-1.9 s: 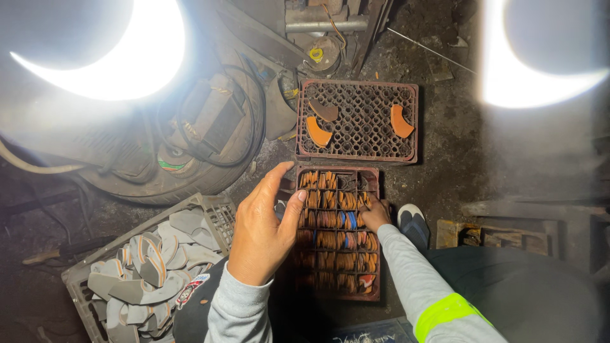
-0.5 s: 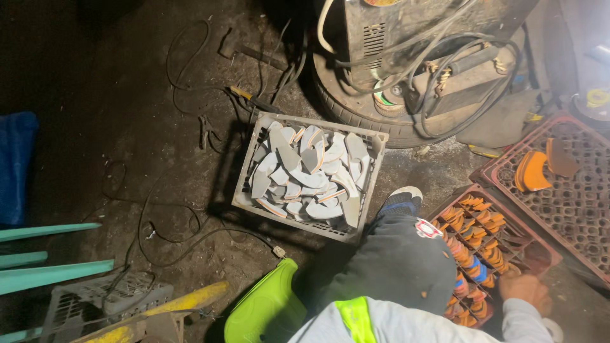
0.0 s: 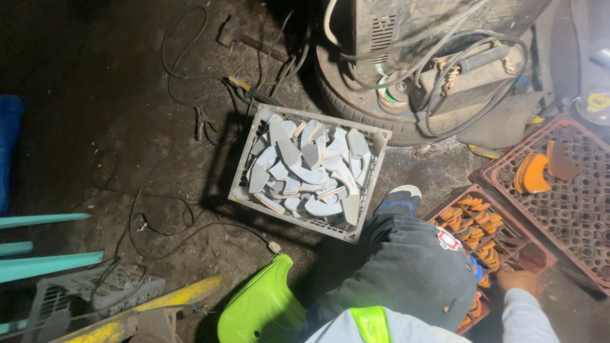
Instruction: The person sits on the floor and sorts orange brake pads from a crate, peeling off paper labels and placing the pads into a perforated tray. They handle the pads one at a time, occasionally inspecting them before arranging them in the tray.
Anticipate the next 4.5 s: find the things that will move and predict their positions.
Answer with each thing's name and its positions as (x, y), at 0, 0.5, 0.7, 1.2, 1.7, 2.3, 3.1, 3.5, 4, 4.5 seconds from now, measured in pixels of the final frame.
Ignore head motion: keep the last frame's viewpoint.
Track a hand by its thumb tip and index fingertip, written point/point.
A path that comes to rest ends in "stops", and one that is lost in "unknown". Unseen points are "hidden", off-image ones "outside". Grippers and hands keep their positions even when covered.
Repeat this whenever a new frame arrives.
right hand: (498, 259)/(520, 272) (496, 254)/(515, 266) (496, 265)/(510, 272) (508, 266)/(541, 274) (502, 279)/(515, 282) (499, 270)/(506, 274) (503, 271)/(512, 276) (500, 270)/(511, 274) (502, 264)/(515, 268) (499, 269)/(514, 274)

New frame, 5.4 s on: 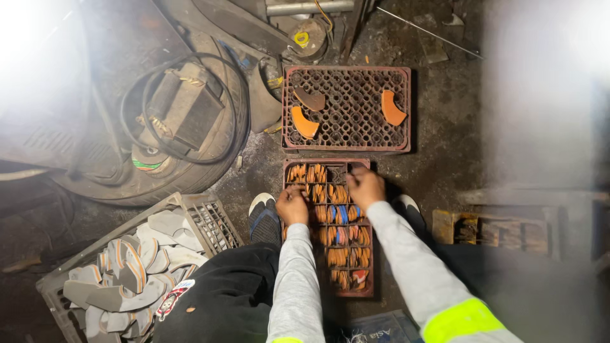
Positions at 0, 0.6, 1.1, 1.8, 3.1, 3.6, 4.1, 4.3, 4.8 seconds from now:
curved orange brake pad: hidden hidden hidden hidden hidden (476, 230) (435, 272) (445, 266) (404, 103)
left hand: (297, 191)/(301, 188) (317, 183)/(321, 167) (311, 181)/(315, 165) (315, 192)/(314, 167) (302, 164)/(300, 166) (338, 185)/(333, 183) (328, 173)/(336, 160) (331, 173)/(340, 161) (341, 167)/(326, 140)
right hand: (351, 184)/(354, 178) (387, 176)/(385, 167) (421, 196)/(419, 176) (404, 197)/(402, 179) (396, 189)/(398, 171) (384, 179)/(365, 189) (353, 223)/(356, 201) (353, 231)/(357, 200) (385, 137)/(387, 121)

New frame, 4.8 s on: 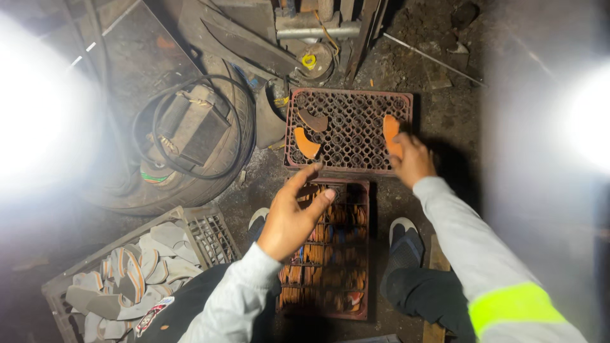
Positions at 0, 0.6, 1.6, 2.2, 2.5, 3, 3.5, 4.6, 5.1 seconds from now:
curved orange brake pad: hidden hidden hidden (324, 185) (307, 197) (283, 181) (288, 184) (315, 198) (283, 185)
curved orange brake pad: hidden hidden hidden hidden hidden hidden hidden (317, 210) (287, 186)
left hand: (331, 194)/(319, 165) (318, 193)/(315, 176) (312, 205)/(306, 187) (305, 199)/(294, 179) (309, 197)/(307, 189) (272, 162)/(291, 181) (277, 157)/(298, 170) (304, 175)/(321, 168) (266, 166)/(271, 149)
right hand: (388, 158)/(390, 142) (386, 144)/(391, 131) (306, 190)/(316, 190) (331, 183)/(340, 182) (316, 199)/(317, 197) (321, 175)/(319, 174) (303, 190)/(303, 190) (312, 186)/(322, 180) (298, 217)/(301, 196)

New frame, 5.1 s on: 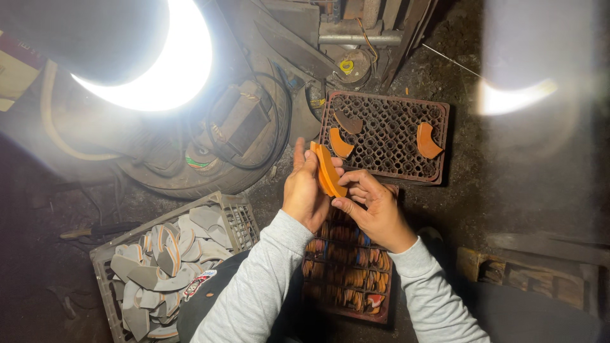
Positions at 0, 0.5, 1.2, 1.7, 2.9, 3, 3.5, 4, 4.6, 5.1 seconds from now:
curved orange brake pad: (322, 172) (331, 175) (342, 176) (348, 163) hidden hidden hidden hidden hidden hidden
curved orange brake pad: (330, 171) (337, 173) (347, 173) (352, 161) (346, 120) stops
left hand: (307, 154)/(311, 140) (320, 148)/(328, 134) (341, 163)/(339, 144) (326, 157)/(315, 133) (318, 164)/(306, 141) (321, 166)/(309, 144) (326, 175)/(315, 156) (327, 180)/(314, 166) (325, 180)/(310, 164) (323, 179)/(307, 163)
right hand: (336, 202)/(340, 183) (343, 204)/(347, 178) (345, 202)/(360, 200) (350, 186)/(369, 186) (364, 155)/(369, 150) (355, 182)/(357, 179) (327, 198)/(339, 193) (330, 200)/(338, 198) stops

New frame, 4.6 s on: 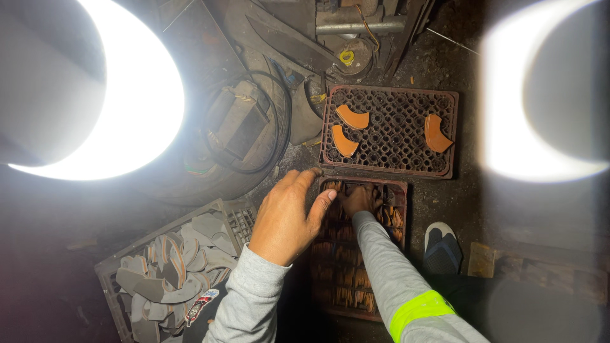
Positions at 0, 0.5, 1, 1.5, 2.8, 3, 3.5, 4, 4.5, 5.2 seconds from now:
curved orange brake pad: (353, 118) (353, 118) (353, 118) (353, 118) (353, 118) (353, 118) (353, 118) (353, 118) (353, 118) (346, 107)
orange brake pad with brown face: hidden hidden hidden hidden (376, 225) (368, 199) (359, 153) (337, 131) stops
left hand: (333, 192)/(315, 174) (330, 191)/(312, 173) (330, 193)/(310, 176) (334, 192)/(312, 178) (377, 206)/(377, 209) (367, 197)/(368, 166) (347, 159)/(332, 127) (311, 168)/(294, 140) (317, 173)/(303, 149) (323, 180)/(306, 155)
right hand: (337, 195)/(349, 194) (341, 193)/(344, 194) (350, 188)/(351, 188) (343, 190)/(347, 188) (391, 196)/(384, 189) (389, 207)/(396, 183) (366, 182)/(377, 173) (345, 147)/(345, 134) (350, 150)/(355, 135) (355, 123)/(354, 112)

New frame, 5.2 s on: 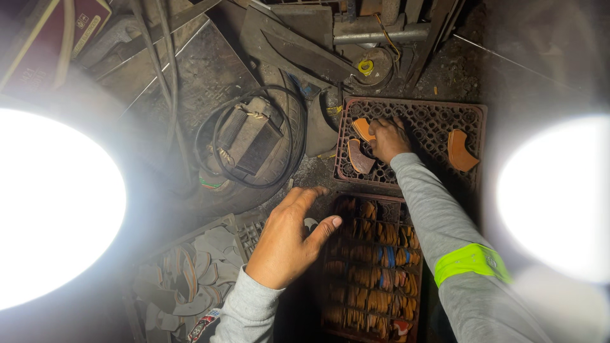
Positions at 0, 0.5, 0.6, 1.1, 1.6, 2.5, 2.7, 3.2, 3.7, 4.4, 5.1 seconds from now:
curved orange brake pad: (364, 130) (446, 122) (468, 126) (456, 144) (455, 141) (455, 147) stops
left hand: (339, 219)/(323, 191) (342, 224)/(327, 193) (341, 226)/(326, 194) (345, 227)/(326, 197) (346, 228)/(327, 199) (351, 232)/(332, 201) (347, 234)/(330, 204) (349, 250)/(331, 217) (346, 252)/(325, 215) (344, 249)/(323, 215) (343, 248)/(321, 219)
right hand: (373, 143)/(372, 132) (458, 130)/(452, 122) (478, 134)/(476, 126) (455, 162)/(461, 152) (452, 156)/(460, 144) (373, 143)/(375, 131) (391, 168)/(392, 167) (364, 204)/(371, 197) (360, 208)/(369, 193) (353, 215)/(361, 199) (333, 195)/(339, 183)

